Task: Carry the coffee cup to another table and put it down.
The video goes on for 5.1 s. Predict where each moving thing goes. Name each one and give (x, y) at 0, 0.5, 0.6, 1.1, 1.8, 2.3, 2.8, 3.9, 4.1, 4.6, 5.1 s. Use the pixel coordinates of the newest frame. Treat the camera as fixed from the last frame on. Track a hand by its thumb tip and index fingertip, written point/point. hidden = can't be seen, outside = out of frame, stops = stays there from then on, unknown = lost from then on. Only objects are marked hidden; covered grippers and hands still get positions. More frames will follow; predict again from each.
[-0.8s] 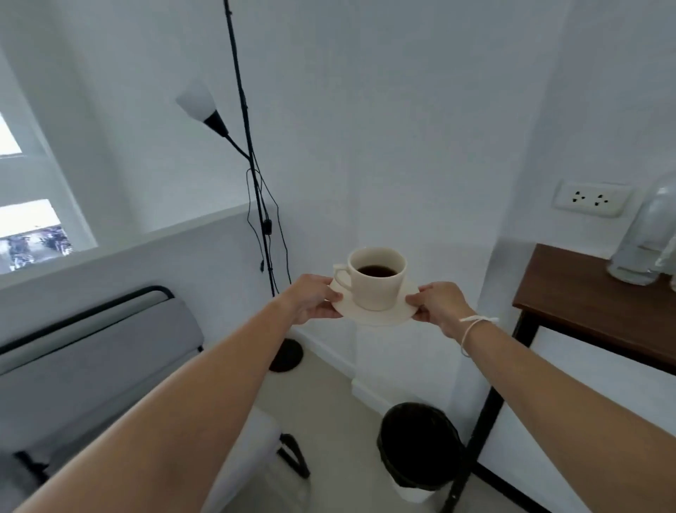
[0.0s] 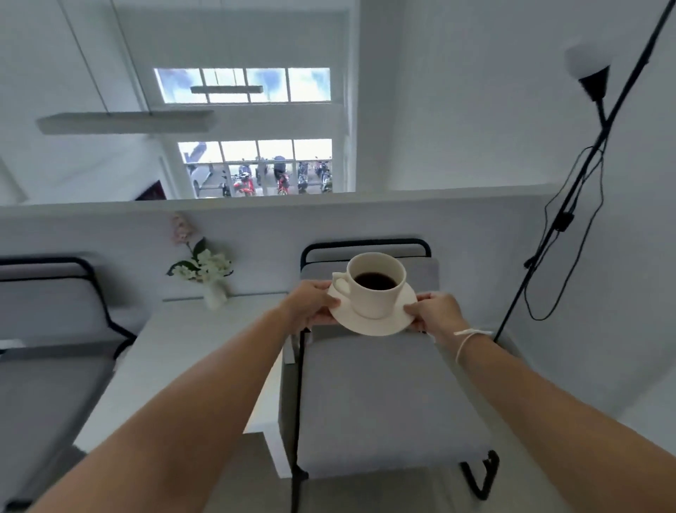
cream coffee cup with saucer: (373, 295) (267, 285) (256, 290) (209, 320) (188, 362) (191, 378) stops
left hand: (335, 306)/(344, 293) (238, 298)/(243, 286) (227, 304)/(232, 292) (179, 330)/(183, 317) (163, 366)/(172, 355) (168, 379)/(176, 370) (167, 381)/(178, 371) (157, 387)/(160, 382) (158, 397)/(159, 393) stops
right hand: (402, 311)/(405, 305) (297, 288)/(295, 281) (285, 292)/(283, 284) (237, 322)/(235, 315) (207, 366)/(209, 359) (210, 382)/(212, 376) (211, 386)/(211, 377) (216, 382)/(225, 380) (217, 392)/(227, 384) stops

